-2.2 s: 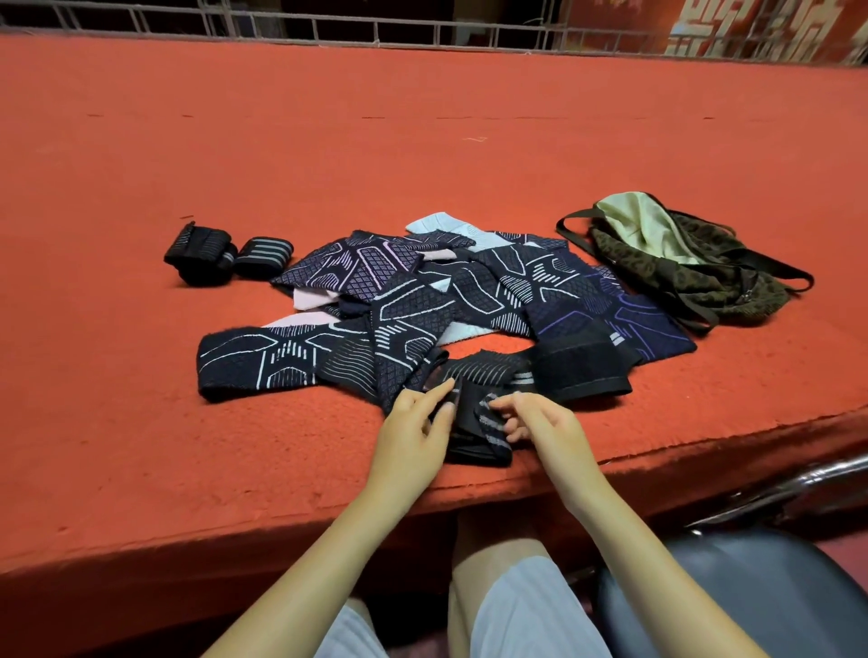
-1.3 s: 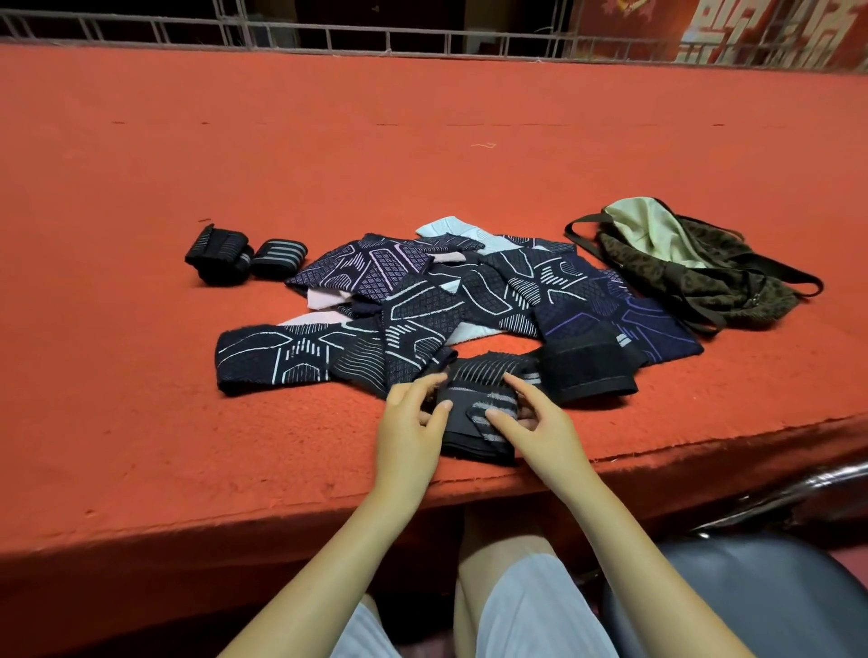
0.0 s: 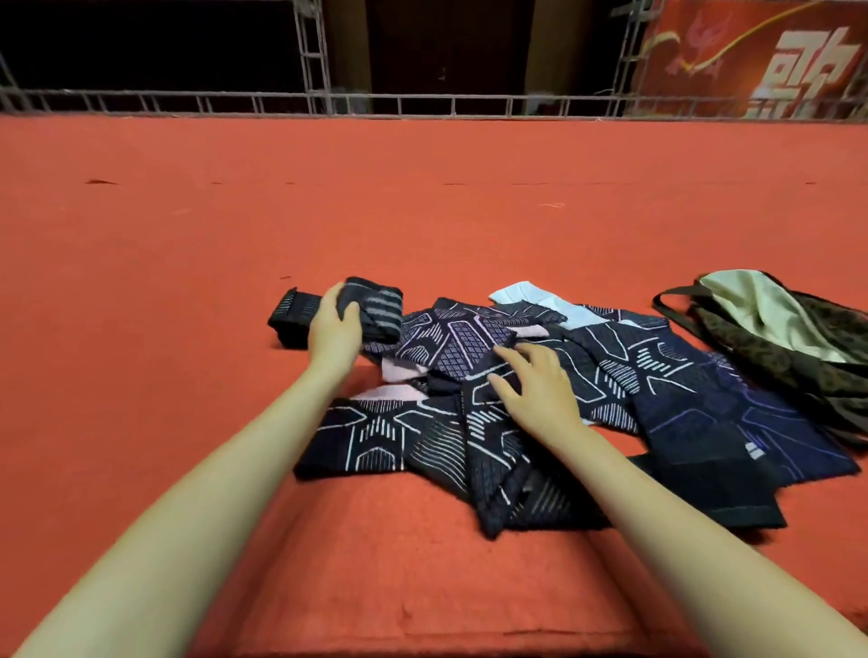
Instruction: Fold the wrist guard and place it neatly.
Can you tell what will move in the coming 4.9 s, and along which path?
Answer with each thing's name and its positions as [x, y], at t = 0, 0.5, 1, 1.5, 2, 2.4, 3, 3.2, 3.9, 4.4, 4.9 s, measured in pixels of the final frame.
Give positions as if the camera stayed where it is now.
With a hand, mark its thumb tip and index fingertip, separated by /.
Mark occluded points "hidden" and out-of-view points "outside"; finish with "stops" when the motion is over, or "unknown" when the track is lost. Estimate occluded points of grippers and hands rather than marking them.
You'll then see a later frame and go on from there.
black pinstriped wrist wrap: [542, 499] [542, 499] [542, 499] [601, 510] [602, 522] [589, 479] [555, 509] [553, 515] [556, 510] [560, 519] [553, 515]
black sleeve with white line pattern: [499, 434] [499, 434] [499, 434] [499, 434] [499, 434] [499, 409] [492, 418] [490, 421] [478, 414] [490, 430] [482, 435]
left hand: [350, 304]/[343, 283] [336, 302]/[332, 294] [476, 373]/[488, 355] [562, 493]/[576, 452] [556, 509]/[564, 472] [538, 490]/[533, 458] [475, 461]/[468, 412] [474, 435]/[468, 404] [461, 423]/[459, 400] [529, 431]/[545, 419] [511, 447]/[527, 439]
right hand: [492, 375]/[498, 350] [489, 388]/[492, 368] [581, 420]/[570, 409] [621, 482]/[618, 463] [605, 489]/[595, 477] [612, 426]/[609, 432] [543, 475]/[534, 447] [521, 460]/[522, 441] [556, 459]/[544, 446] [547, 463]/[543, 461] [528, 452]/[525, 452]

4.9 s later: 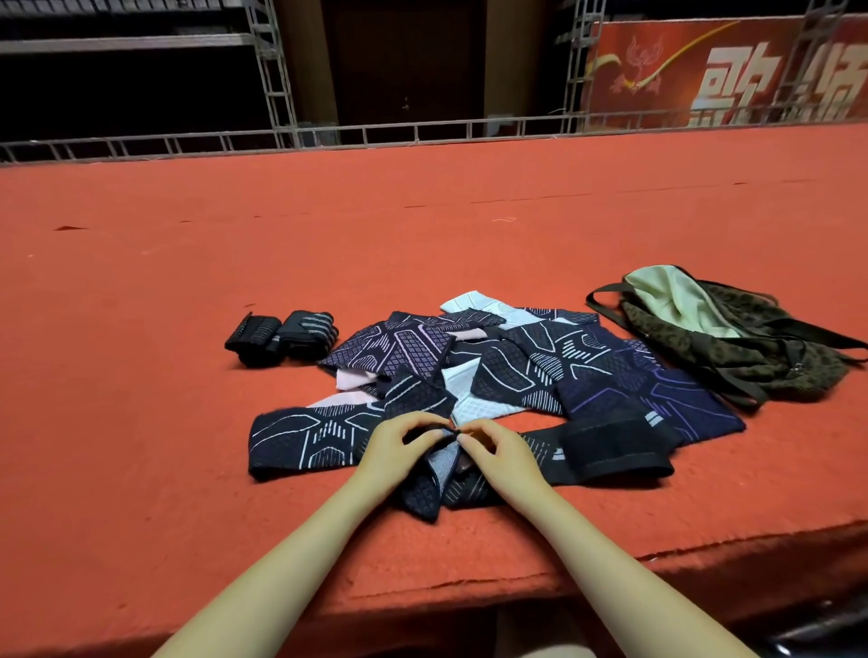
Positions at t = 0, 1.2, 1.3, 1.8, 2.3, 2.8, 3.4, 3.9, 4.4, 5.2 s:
black wrist wrap with double grey stripe: [608, 449] [564, 453] [550, 447] [525, 434] [589, 439] [597, 441] [547, 400] [491, 332] [445, 382] [513, 479]
black pinstriped wrist wrap: [471, 484] [465, 418] [460, 401] [467, 396] [453, 410] [452, 418] [292, 444] [272, 444] stops
black sleeve with white line pattern: [420, 427] [302, 422] [298, 386] [345, 376] stops
left hand: [443, 434]/[453, 425] [270, 367]/[276, 358] [264, 320]/[270, 312] [448, 340]/[438, 330] [444, 388]/[438, 363] [432, 407]/[440, 376] [237, 435]/[248, 414] [409, 250]/[403, 226] [460, 290]/[477, 263] [531, 458]/[532, 444]
right hand: [460, 438]/[456, 438] [474, 355]/[472, 368] [470, 333]/[467, 343] [473, 329]/[467, 337] [480, 372]/[468, 368] [495, 392]/[482, 385] [511, 260]/[497, 262] [449, 54]/[418, 50] [588, 142]/[567, 127] [664, 436]/[654, 423]

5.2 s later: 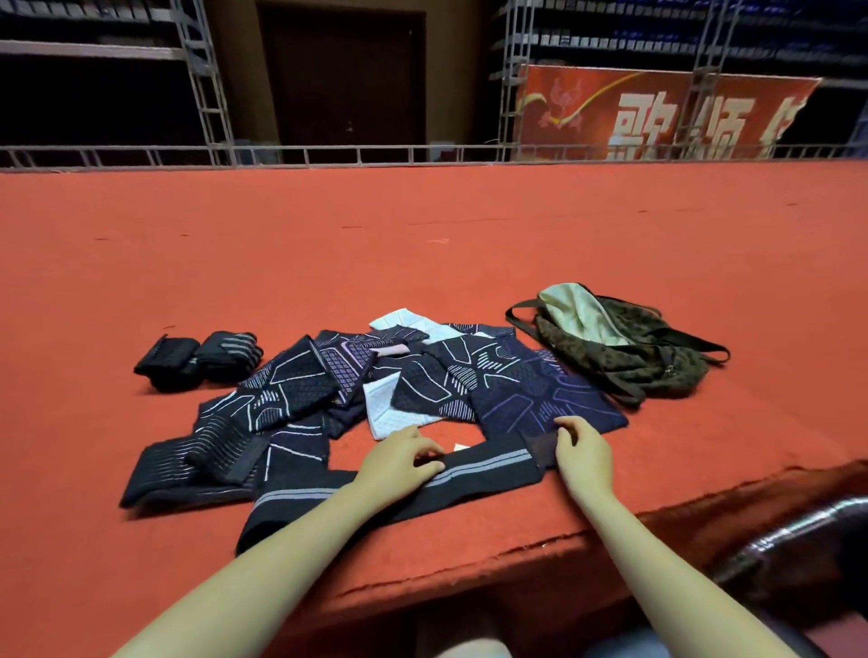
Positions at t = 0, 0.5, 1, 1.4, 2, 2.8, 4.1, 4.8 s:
black wrist wrap with double grey stripe: [427, 484] [402, 489] [420, 485] [334, 505] [327, 514] [391, 494] [391, 492] [421, 485]
left hand: [444, 463]/[446, 450] [370, 442]/[377, 433] [282, 503]/[291, 486] [267, 485]/[275, 471] [200, 523]/[187, 520] [249, 523]/[252, 499] [241, 503]/[239, 479] [311, 511]/[303, 486]
right hand: [562, 434]/[555, 423] [494, 452]/[494, 433] [328, 509]/[338, 479] [331, 501]/[345, 473] [330, 512]/[327, 499] [273, 502]/[275, 490] [286, 529]/[291, 515] [321, 474]/[321, 462]

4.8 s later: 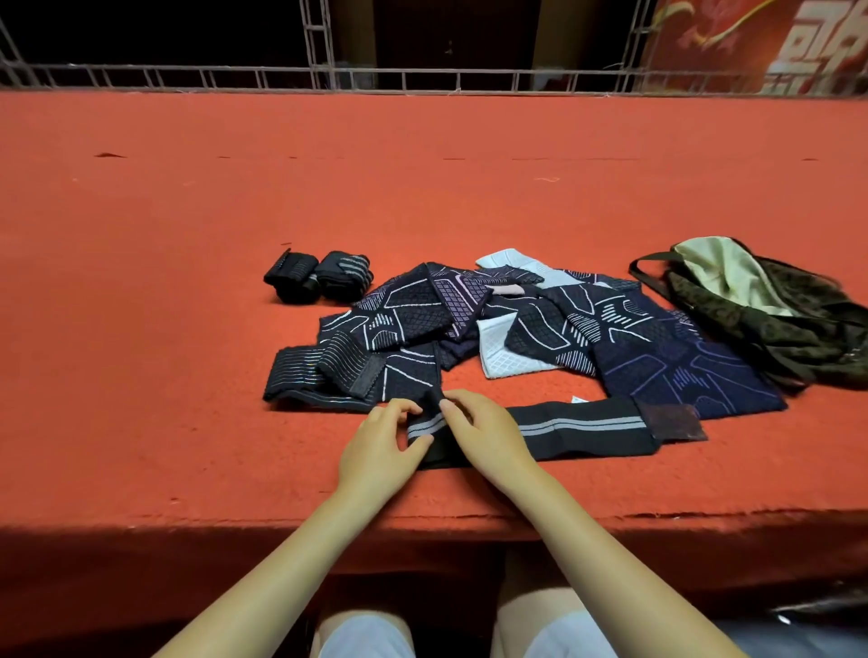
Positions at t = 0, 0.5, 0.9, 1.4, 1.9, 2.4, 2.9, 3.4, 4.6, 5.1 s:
black wrist wrap with double grey stripe: [542, 430] [547, 429] [523, 427] [528, 427] [560, 428] [551, 427] [516, 424] [497, 417] [486, 423] [469, 402]
left hand: [428, 434]/[421, 409] [430, 425]/[425, 395] [402, 417]/[402, 383] [409, 410]/[412, 379] [474, 437]/[470, 393] [461, 421]/[455, 397] [431, 401]/[432, 379] [473, 414]/[466, 396] [456, 408]/[451, 374] [451, 394]/[448, 367]
right hand: [443, 401]/[439, 389] [459, 424]/[458, 396] [439, 439]/[435, 425] [438, 433]/[435, 420] [484, 409]/[485, 385] [491, 428]/[489, 390] [467, 427]/[455, 408] [503, 394]/[494, 390] [547, 421]/[568, 424] [483, 396]/[483, 395]

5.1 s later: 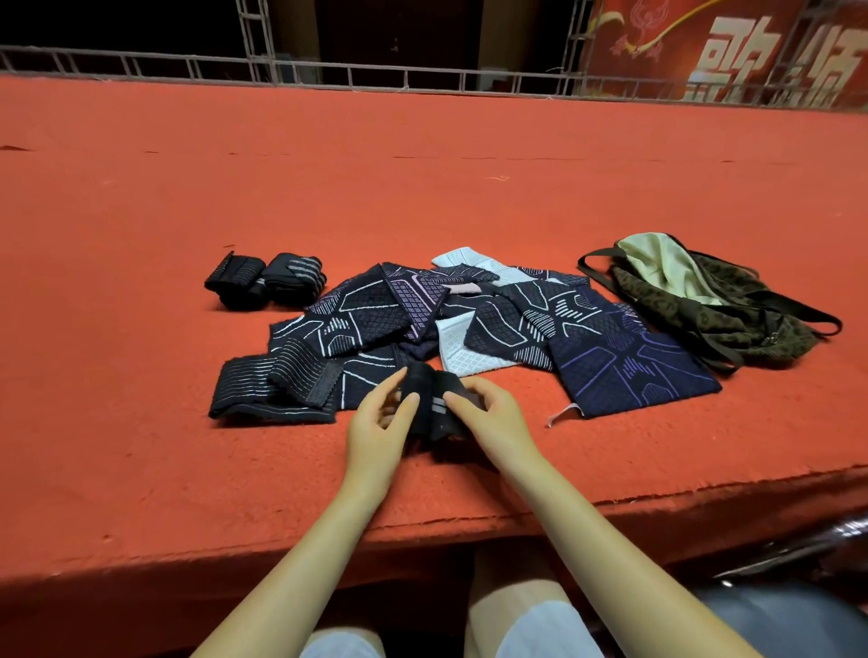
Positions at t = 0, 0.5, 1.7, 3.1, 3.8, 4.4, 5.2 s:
black wrist wrap with double grey stripe: [431, 404] [431, 409] [437, 424] [256, 298] [224, 312] stops
black pinstriped wrist wrap: [275, 384] [275, 384] [275, 384] [275, 384] [284, 380] [383, 390] [449, 430]
left hand: [413, 397]/[409, 371] [435, 412]/[408, 362] [442, 419]/[432, 378] [251, 295]/[218, 260] [213, 305]/[191, 296] [322, 384]/[329, 368] [360, 423]/[365, 398]
right hand: [445, 397]/[446, 397] [463, 405]/[448, 402] [473, 420]/[459, 413] [323, 326]/[319, 332] [331, 368]/[332, 340] [469, 353]/[465, 336] [559, 401]/[563, 381]

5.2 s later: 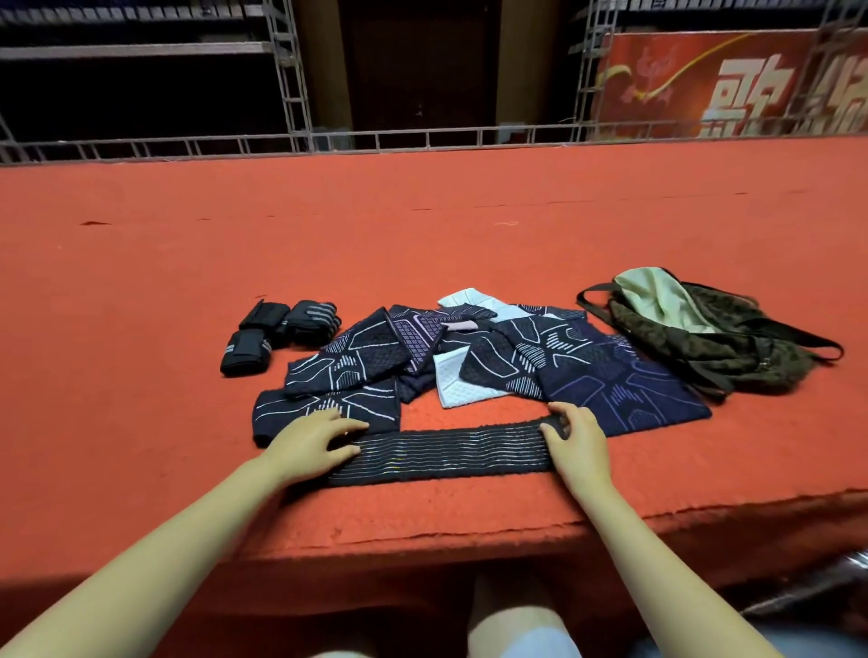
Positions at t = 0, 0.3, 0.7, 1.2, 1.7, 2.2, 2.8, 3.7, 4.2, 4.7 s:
black pinstriped wrist wrap: [437, 453] [430, 453] [418, 455] [394, 457] [433, 452] [440, 453] [445, 448] [470, 444] [451, 441] [431, 440]
left hand: [359, 448]/[366, 426] [352, 448]/[349, 425] [328, 445]/[320, 422] [296, 455]/[303, 436] [322, 430]/[332, 408] [346, 453]/[341, 421] [336, 441]/[345, 417] [392, 446]/[391, 417] [372, 439]/[373, 411] [418, 444]/[408, 411]
right hand: [545, 427]/[549, 408] [544, 432]/[544, 417] [537, 429]/[543, 402] [417, 444]/[416, 429] [369, 436]/[367, 423] [370, 455]/[372, 429] [361, 440]/[363, 420] [416, 448]/[415, 415] [399, 451]/[395, 448] [425, 422]/[427, 406]

